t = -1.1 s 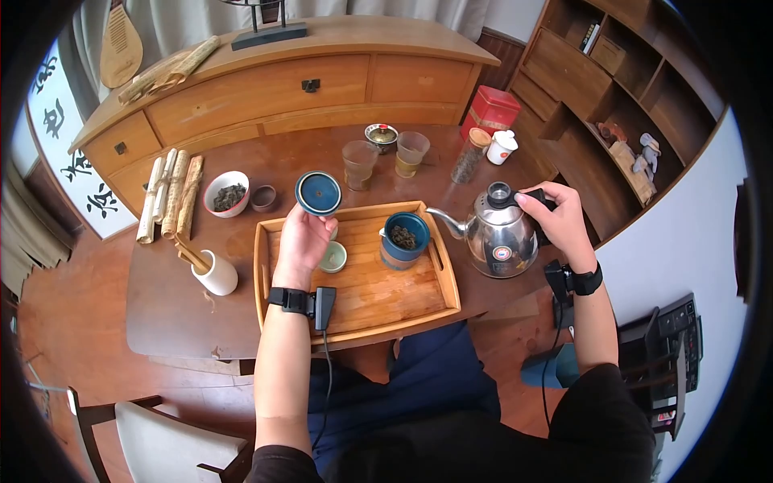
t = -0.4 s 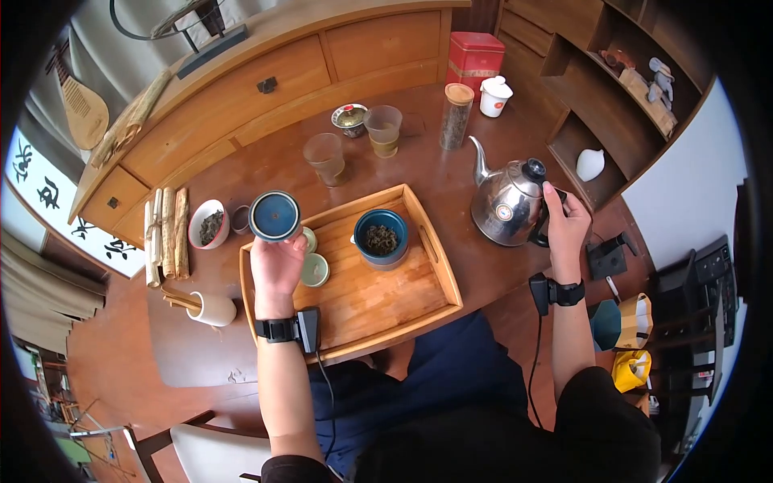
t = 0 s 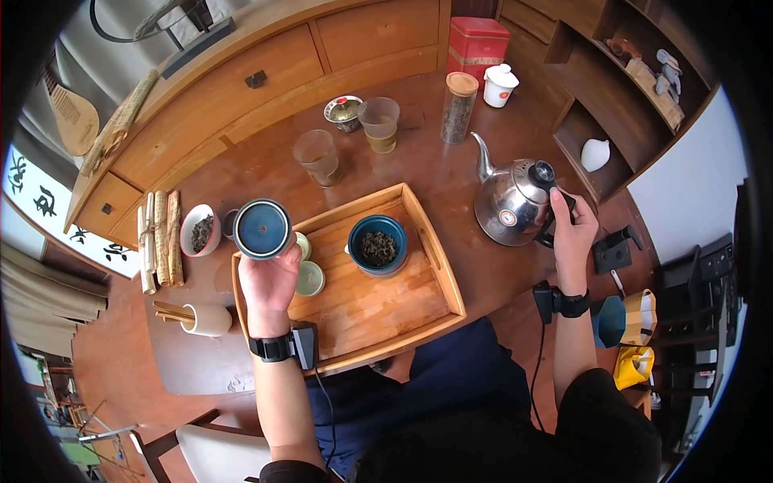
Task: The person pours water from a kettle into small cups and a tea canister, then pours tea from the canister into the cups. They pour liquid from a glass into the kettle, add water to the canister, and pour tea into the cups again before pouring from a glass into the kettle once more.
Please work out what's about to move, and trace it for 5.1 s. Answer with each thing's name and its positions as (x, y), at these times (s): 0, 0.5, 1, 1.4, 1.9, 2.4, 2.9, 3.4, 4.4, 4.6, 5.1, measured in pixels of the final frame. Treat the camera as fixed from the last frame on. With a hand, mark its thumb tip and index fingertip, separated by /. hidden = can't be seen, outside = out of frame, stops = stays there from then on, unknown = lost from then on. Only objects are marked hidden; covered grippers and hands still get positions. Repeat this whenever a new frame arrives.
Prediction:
stainless steel gooseneck kettle: (516, 203) (520, 214) (488, 265) (456, 264) (443, 258) (432, 261) (442, 248) (432, 255) (421, 244) stops
right hand: (553, 193)/(551, 190) (563, 194)/(562, 188) (513, 226)/(521, 207) (452, 227)/(474, 194) (427, 230)/(458, 187) (402, 245)/(444, 188) (420, 226)/(437, 174) (401, 247)/(433, 190) (400, 243)/(414, 188) (394, 246)/(415, 191) unknown

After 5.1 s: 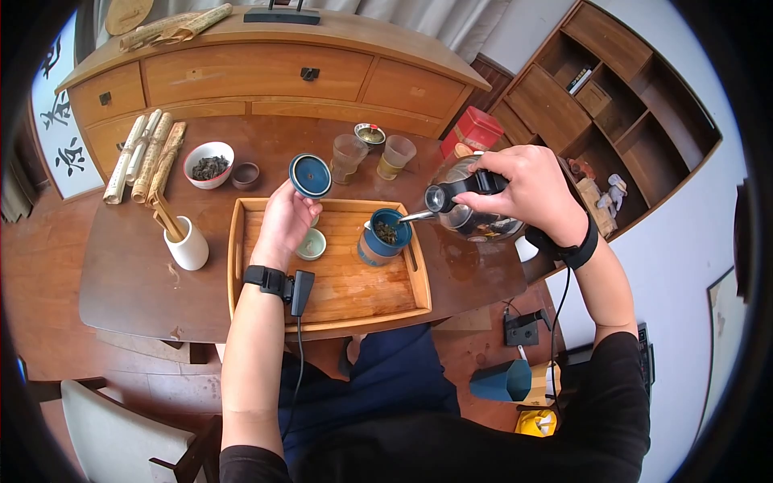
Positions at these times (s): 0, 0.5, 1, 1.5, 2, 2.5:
stainless steel gooseneck kettle: (475, 203) (476, 203) (476, 203) (485, 229) (493, 247) (485, 249)
round blue teapot lid: (310, 175) (310, 175) (309, 176) (308, 176) (319, 177) (405, 222)

